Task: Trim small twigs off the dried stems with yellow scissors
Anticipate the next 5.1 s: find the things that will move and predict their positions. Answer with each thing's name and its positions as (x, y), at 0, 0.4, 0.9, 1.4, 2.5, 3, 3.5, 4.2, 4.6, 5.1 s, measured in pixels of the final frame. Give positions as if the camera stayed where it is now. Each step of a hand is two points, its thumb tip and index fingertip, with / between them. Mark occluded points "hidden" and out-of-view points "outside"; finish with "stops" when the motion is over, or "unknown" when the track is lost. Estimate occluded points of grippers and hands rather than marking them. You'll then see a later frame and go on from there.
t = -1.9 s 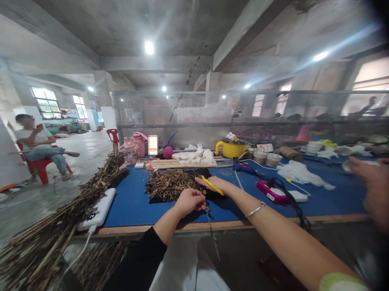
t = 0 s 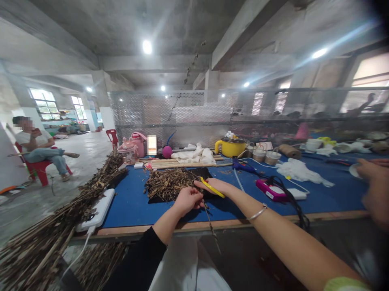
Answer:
dried stem with small twigs: (210, 221) (209, 219) (209, 220) (209, 220) (207, 219) (206, 218) (207, 217) (206, 215) (203, 214) (202, 211)
left hand: (204, 195)/(201, 197) (203, 195)/(201, 198) (204, 195)/(201, 197) (204, 195)/(201, 197) (201, 195)/(201, 196) (199, 195)/(202, 193) (198, 195)/(202, 193) (199, 193)/(199, 192) (198, 189)/(196, 191) (198, 190)/(200, 190)
right hand: (194, 183)/(202, 191) (194, 182)/(204, 191) (193, 184)/(202, 193) (195, 184)/(205, 192) (196, 186)/(207, 189) (195, 189)/(206, 190) (196, 189)/(207, 191) (195, 190)/(207, 193) (194, 190)/(203, 193) (193, 187)/(202, 192)

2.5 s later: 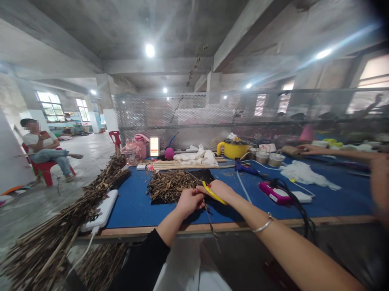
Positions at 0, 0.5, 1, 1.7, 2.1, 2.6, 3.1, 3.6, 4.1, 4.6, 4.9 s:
dried stem with small twigs: (210, 221) (209, 220) (209, 219) (208, 217) (206, 216) (205, 213) (204, 212) stops
left hand: (204, 196)/(204, 198) (202, 196)/(205, 195) (201, 197)/(205, 195) (201, 195)/(202, 194) (200, 191)/(199, 192) (201, 192)/(202, 192) stops
right hand: (198, 188)/(209, 191) (197, 191)/(208, 192) (199, 191)/(210, 193) (198, 191)/(209, 195) (196, 192)/(205, 195) (196, 189)/(205, 194) (196, 189)/(207, 194) (194, 189)/(202, 195) (197, 189)/(208, 195) (195, 190)/(204, 197) (196, 191)/(207, 194)

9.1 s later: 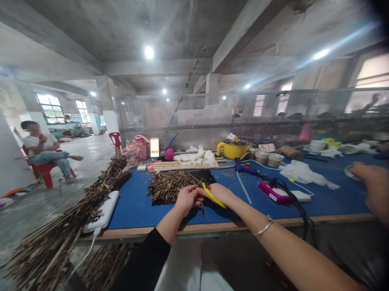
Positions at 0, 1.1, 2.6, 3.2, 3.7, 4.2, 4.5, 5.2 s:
dried stem with small twigs: (202, 205) (199, 201) (193, 197) stops
left hand: (202, 190)/(202, 187) (201, 196)/(203, 197) (195, 196)/(198, 190) (195, 196)/(199, 196) (192, 197)/(196, 189) stops

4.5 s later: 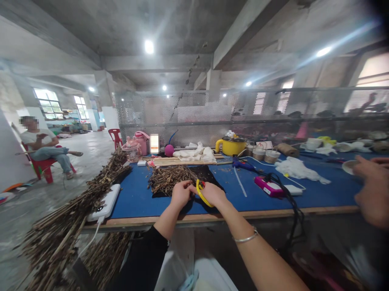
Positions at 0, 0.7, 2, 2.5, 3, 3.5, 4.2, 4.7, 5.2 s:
dried stem with small twigs: (192, 188) (191, 188) hidden (183, 175) (186, 182) stops
right hand: (191, 189)/(200, 191) (190, 188)/(197, 189) (192, 190)/(201, 192) (200, 188)/(204, 189) (201, 191)/(203, 182) (194, 192)/(201, 180) (192, 188)/(196, 177) stops

